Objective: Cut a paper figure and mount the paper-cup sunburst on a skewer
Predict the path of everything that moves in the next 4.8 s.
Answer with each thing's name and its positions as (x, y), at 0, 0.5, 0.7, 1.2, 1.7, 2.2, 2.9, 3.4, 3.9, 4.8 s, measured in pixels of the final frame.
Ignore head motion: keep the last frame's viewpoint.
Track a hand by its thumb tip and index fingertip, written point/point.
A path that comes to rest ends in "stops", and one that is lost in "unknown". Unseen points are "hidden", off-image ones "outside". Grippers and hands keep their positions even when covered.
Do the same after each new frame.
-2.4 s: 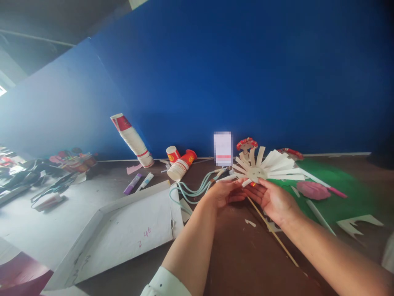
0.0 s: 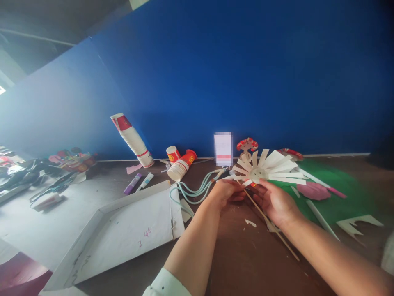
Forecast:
left hand: (246, 187)/(244, 187) (247, 186)/(243, 187) (248, 186)/(244, 187) (253, 184)/(246, 186) (251, 183)/(245, 186) (256, 183)/(245, 187) (255, 183)/(246, 188) (253, 182)/(243, 186) (250, 183)/(247, 185) (247, 185)/(246, 185)

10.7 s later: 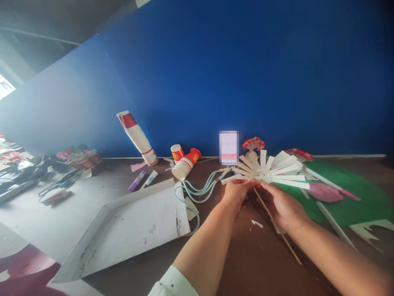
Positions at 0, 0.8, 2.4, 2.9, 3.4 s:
white paper-cup sunburst: (263, 174) (262, 175) (262, 175) (252, 174) (253, 180)
wooden skewer: (276, 224) (276, 225) (274, 225) (268, 231) (268, 228)
left hand: (258, 179)/(254, 184) (254, 182)/(252, 177) (248, 175)/(245, 177) (236, 172)/(236, 173) (242, 180)/(241, 185)

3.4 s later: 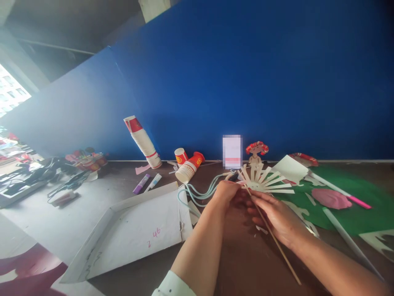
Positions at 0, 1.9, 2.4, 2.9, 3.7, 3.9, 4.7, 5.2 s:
white paper-cup sunburst: (257, 185) hidden (268, 190) stops
wooden skewer: (273, 234) (273, 236) (273, 237) (271, 235) (271, 235) (272, 236) (271, 242) (272, 240)
left hand: (245, 184)/(245, 189) (238, 194)/(238, 194) (239, 193)/(240, 193) (239, 193)/(240, 193) (243, 192)/(241, 193) (244, 193)/(241, 194) stops

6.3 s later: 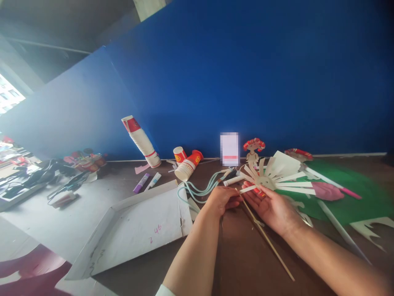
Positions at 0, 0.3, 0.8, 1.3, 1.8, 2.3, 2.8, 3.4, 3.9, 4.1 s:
white paper-cup sunburst: (265, 182) (265, 181) (273, 174) stops
wooden skewer: (267, 237) (267, 237) (276, 227) (279, 222) (282, 225) (282, 225) (284, 225) (280, 227) stops
left hand: (242, 191)/(239, 191) (241, 191)/(242, 191) (248, 185)/(249, 184) (249, 185)/(251, 184) (251, 184)/(251, 184) (252, 184)/(251, 184) (255, 183)/(252, 185) stops
right hand: (255, 187)/(251, 180) (256, 186)/(250, 178) (262, 179)/(257, 172) (264, 178)/(259, 171) (266, 178)/(260, 172) (266, 178)/(259, 171) stops

